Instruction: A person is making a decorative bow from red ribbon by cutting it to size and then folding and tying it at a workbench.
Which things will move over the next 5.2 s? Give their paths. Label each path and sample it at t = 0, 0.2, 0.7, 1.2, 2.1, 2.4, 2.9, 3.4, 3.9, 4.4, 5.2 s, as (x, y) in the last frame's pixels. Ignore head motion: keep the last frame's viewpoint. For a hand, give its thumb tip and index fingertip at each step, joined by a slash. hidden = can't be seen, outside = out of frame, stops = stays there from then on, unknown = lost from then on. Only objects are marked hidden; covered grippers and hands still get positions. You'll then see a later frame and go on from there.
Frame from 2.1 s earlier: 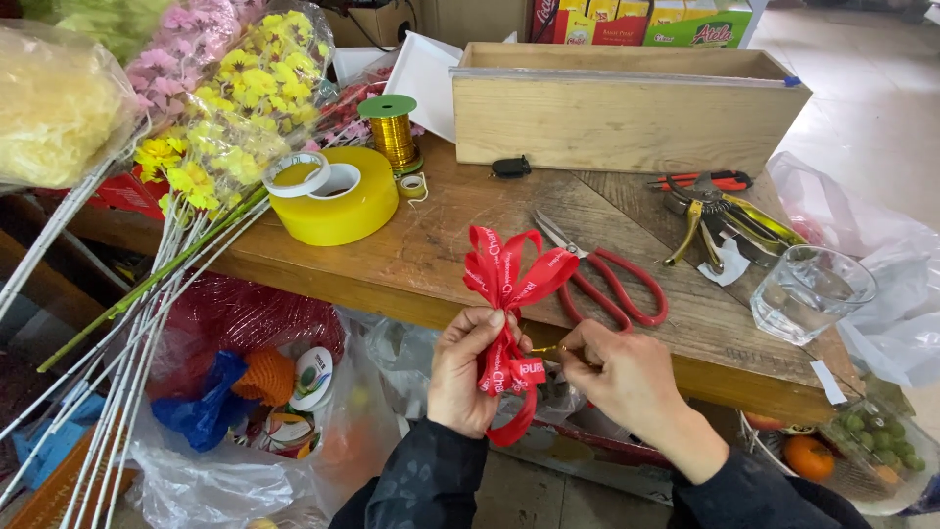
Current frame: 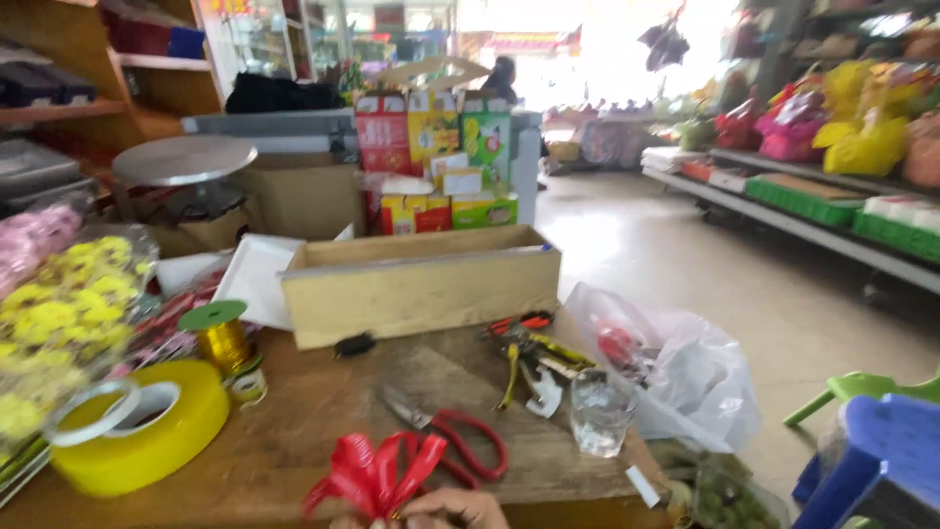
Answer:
red ribbon bow: (379, 497) (398, 520) (402, 520) (406, 521) outside outside (399, 520) (403, 524) (406, 524) outside outside
gold twist tie: hidden hidden hidden hidden (430, 525) (383, 523) (394, 516) (409, 522) (422, 517) (413, 524) outside
left hand: (389, 499)/(383, 513) outside (394, 528)/(382, 527) outside/(387, 524) outside/(398, 494) outside (405, 528)/outside (399, 526)/(385, 522) outside/(399, 527) (394, 523)/outside outside
right hand: (408, 525)/(400, 515) (416, 524)/(407, 527) (415, 517)/(413, 520) (425, 507)/(431, 516) (455, 513)/(447, 511) outside outside/(420, 526) (427, 520)/outside (441, 502)/(431, 516) (429, 518)/outside (435, 509)/(432, 513)

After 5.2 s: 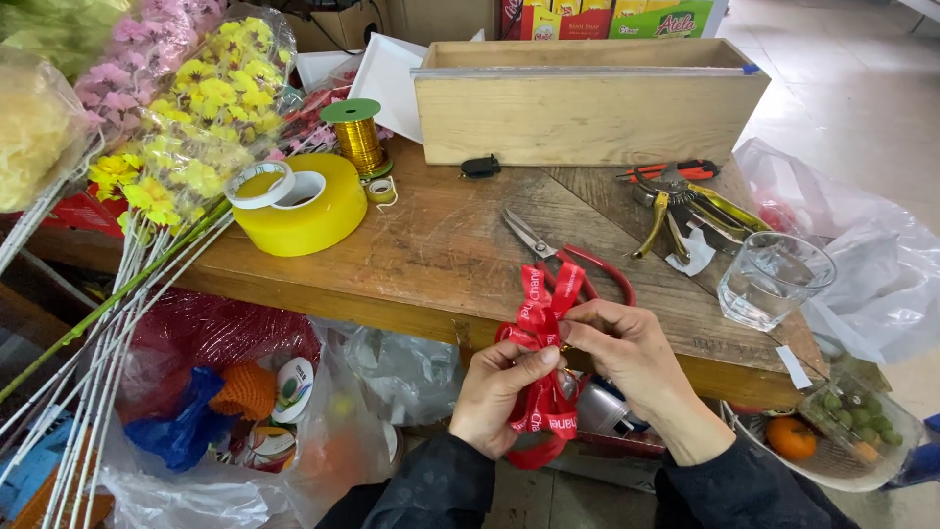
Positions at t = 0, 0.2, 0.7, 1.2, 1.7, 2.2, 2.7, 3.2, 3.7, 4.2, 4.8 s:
red ribbon bow: (540, 350) (542, 355) (536, 362) (521, 354) (528, 354) (542, 361) (579, 387) (582, 371) (578, 362) (549, 354) (550, 355)
gold twist tie: (564, 348) (567, 354) (576, 339) (568, 320) (578, 327) (589, 351) (591, 343) (610, 324) (615, 314) (577, 361) (582, 370)
left hand: (554, 353)/(554, 352) (559, 362)/(562, 355) (555, 352)/(552, 350) (534, 342)/(532, 341) (536, 339)/(539, 337) (551, 349)/(561, 349) (586, 370)/(597, 364) (578, 358)/(589, 355) (567, 375)/(574, 353) (549, 352)/(555, 339) (552, 353)/(556, 345)
right hand: (562, 329)/(559, 332) (559, 335)/(552, 340) (586, 316)/(577, 330) (564, 336)/(560, 336) (568, 338)/(563, 332) (588, 351)/(573, 349) (581, 344)/(571, 344) (591, 327)/(582, 333) (591, 326)/(589, 332) (574, 379)/(569, 346) (585, 351)/(577, 340)

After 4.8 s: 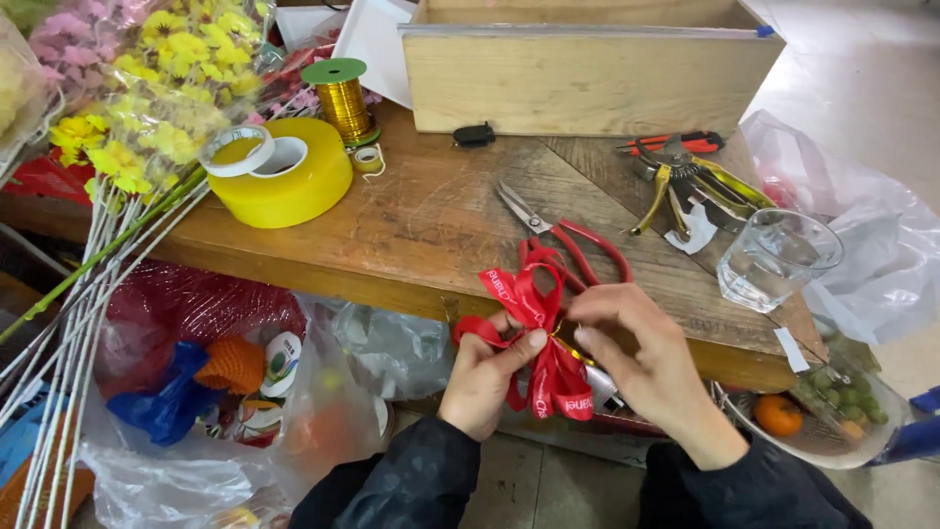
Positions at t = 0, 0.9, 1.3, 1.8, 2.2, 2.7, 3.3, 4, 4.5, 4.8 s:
red ribbon bow: (540, 335) (552, 336) (565, 336) (559, 342) (559, 330) (550, 335) (531, 322) (521, 316) (534, 317) (540, 309)
left hand: (542, 333)/(547, 324) (555, 341)/(546, 334) (563, 348)/(548, 328) (519, 315)/(516, 330) (504, 306)/(498, 336) (550, 337)/(525, 288) (526, 317)/(496, 299) (518, 314)/(482, 300) (524, 314)/(499, 295) (532, 326)/(484, 276)
right hand: (577, 331)/(569, 320) (587, 335)/(583, 277) (575, 325)/(566, 309) (583, 321)/(581, 317) (597, 314)/(598, 304) (591, 324)/(583, 315) (579, 332)/(581, 297) (566, 343)/(576, 327) (619, 302)/(617, 300) (599, 314)/(621, 261)

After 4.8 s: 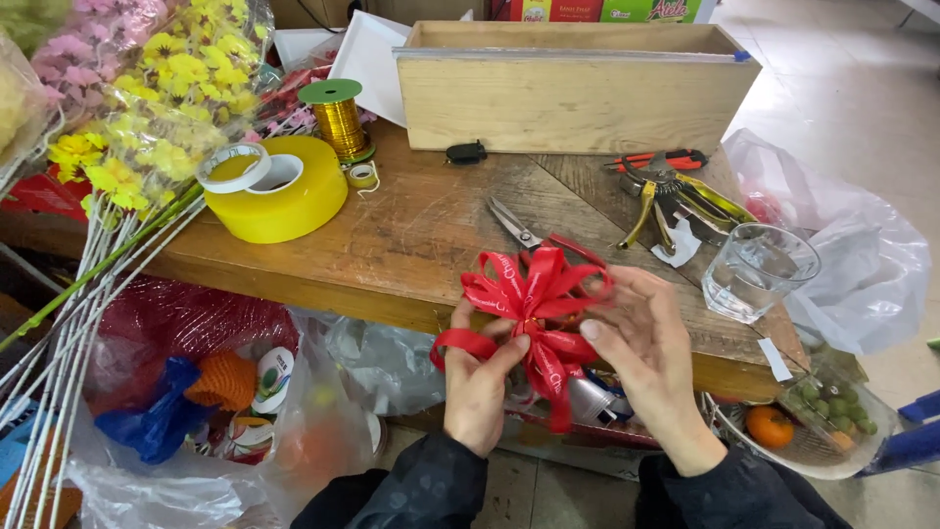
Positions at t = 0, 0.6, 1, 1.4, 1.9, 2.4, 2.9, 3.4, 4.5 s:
red ribbon bow: (530, 322) (526, 331) (537, 321) (547, 328) (536, 332) (559, 345) (527, 333) (543, 343) (557, 344)
left hand: (523, 339)/(476, 291) (550, 360)/(542, 351) (534, 342)/(534, 323) (541, 349)/(542, 333) (531, 341)/(531, 331) (551, 351)/(555, 336) (520, 327)/(525, 321) (535, 337)/(546, 335) (540, 347)/(532, 349)
right hand: (586, 326)/(606, 274) (582, 331)/(577, 305) (578, 344)/(568, 310) (578, 343)/(573, 308) (590, 334)/(578, 316) (603, 310)/(591, 297) (554, 363)/(556, 298) (585, 335)/(576, 315) (572, 323)/(577, 320)

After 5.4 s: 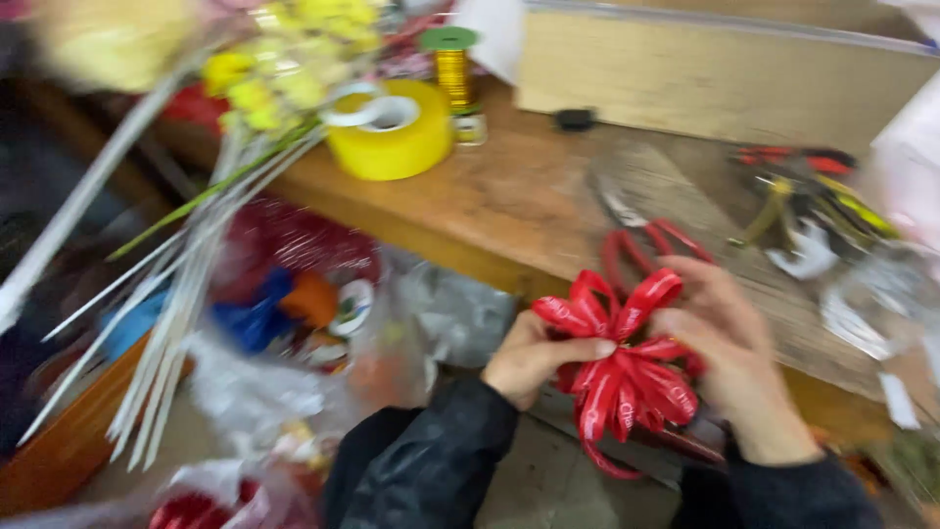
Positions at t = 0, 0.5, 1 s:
red ribbon bow: (617, 353) (77, 521) outside
left hand: (607, 349)/(593, 339) outside/(83, 528) outside

